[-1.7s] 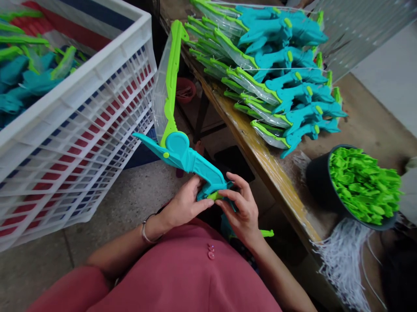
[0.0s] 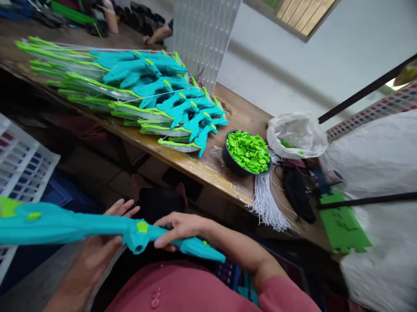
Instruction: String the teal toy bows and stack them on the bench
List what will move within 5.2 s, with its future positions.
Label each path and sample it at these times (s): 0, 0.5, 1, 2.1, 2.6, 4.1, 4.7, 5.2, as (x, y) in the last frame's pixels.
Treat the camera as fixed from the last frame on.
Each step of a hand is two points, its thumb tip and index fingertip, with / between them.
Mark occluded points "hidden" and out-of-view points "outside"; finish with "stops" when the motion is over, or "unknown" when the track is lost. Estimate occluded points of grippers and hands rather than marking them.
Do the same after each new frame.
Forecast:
teal toy bow with green limbs: (136, 232) (145, 226) (142, 233) (151, 231) (147, 234) (154, 235) stops
small green plastic cap: hidden hidden hidden (153, 226) (143, 236) (156, 236) (158, 231) (156, 239)
left hand: (123, 231)/(125, 205) (138, 221)/(138, 215) (130, 229)/(133, 224) (141, 231)/(141, 225) (143, 237)/(143, 226) (156, 240)/(152, 231) stops
right hand: (151, 252)/(152, 247) (236, 151)/(230, 150) (240, 153)/(241, 153) (156, 228)/(155, 221) (148, 232)/(142, 236) (161, 230)/(159, 231) (157, 231)/(162, 219) (152, 236)/(159, 225)

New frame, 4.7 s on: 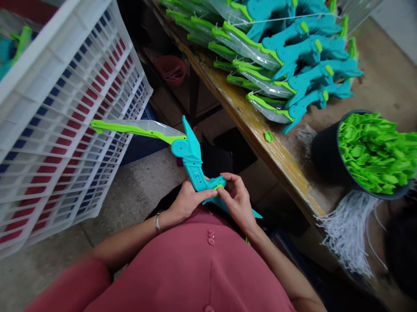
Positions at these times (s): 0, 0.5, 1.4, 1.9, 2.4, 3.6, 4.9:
teal toy bow with green limbs: (214, 187) (213, 187) (187, 151) (214, 179) (243, 210) (210, 204) (211, 208)
white bow string: hidden hidden hidden hidden (305, 213) hidden (287, 192)
left hand: (218, 191)/(212, 185) (214, 191)/(212, 183) (176, 123)/(186, 130) unknown
right hand: (218, 187)/(223, 179) (213, 189)/(219, 182) (305, 203)/(302, 195) (316, 215)/(309, 214) (252, 236)/(240, 232) unknown

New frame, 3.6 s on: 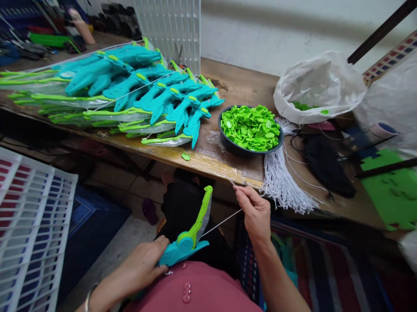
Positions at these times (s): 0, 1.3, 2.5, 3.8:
teal toy bow with green limbs: (171, 254) (174, 257) (182, 243) (61, 280)
white bow string: hidden (211, 195) (186, 199) (57, 277)
left hand: (165, 266)/(169, 257) (162, 270)/(170, 263) (50, 238)/(67, 235) (9, 294)/(45, 287)

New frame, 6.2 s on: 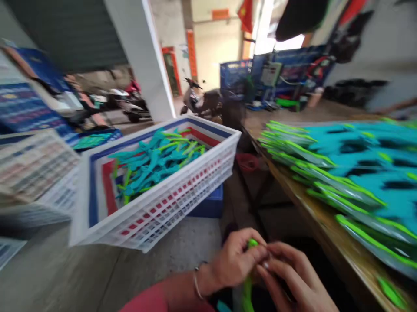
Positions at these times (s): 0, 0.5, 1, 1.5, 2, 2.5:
teal toy bow with green limbs: (248, 290) outside outside outside outside outside
white bow string: hidden (270, 264) (272, 270) (272, 268) outside outside
left hand: (270, 250)/(265, 257) (265, 256)/(266, 268) (272, 272)/(268, 273) (268, 261)/(263, 271) (266, 261)/(262, 269) (276, 262)/(270, 273)

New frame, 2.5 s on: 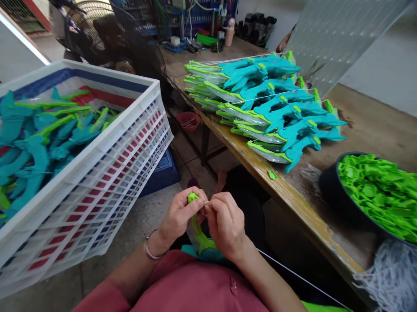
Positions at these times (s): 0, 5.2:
small green plastic cap: (272, 174) (274, 303)
left hand: (204, 198)/(202, 208) (188, 202)/(183, 185)
right hand: (210, 207)/(205, 210) (252, 256)/(248, 245)

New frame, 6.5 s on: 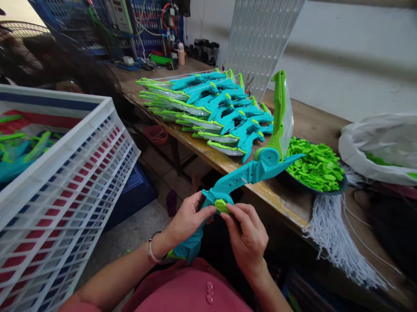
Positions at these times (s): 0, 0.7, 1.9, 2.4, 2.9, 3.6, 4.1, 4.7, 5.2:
teal toy bow with green limbs: (215, 200) (216, 203) (149, 171) (95, 196) (117, 209) (181, 217) (179, 228) (182, 231) (184, 231)
small green plastic cap: hidden hidden hidden hidden (269, 157) (193, 208) (184, 222) (185, 222) (188, 223)
left hand: (220, 207)/(216, 205) (218, 209)/(212, 204) (139, 170)/(163, 159) (74, 189)/(125, 170) (86, 202)/(134, 186) (169, 217)/(186, 202) (166, 234)/(183, 214) (169, 237)/(184, 216) (172, 236)/(186, 217)

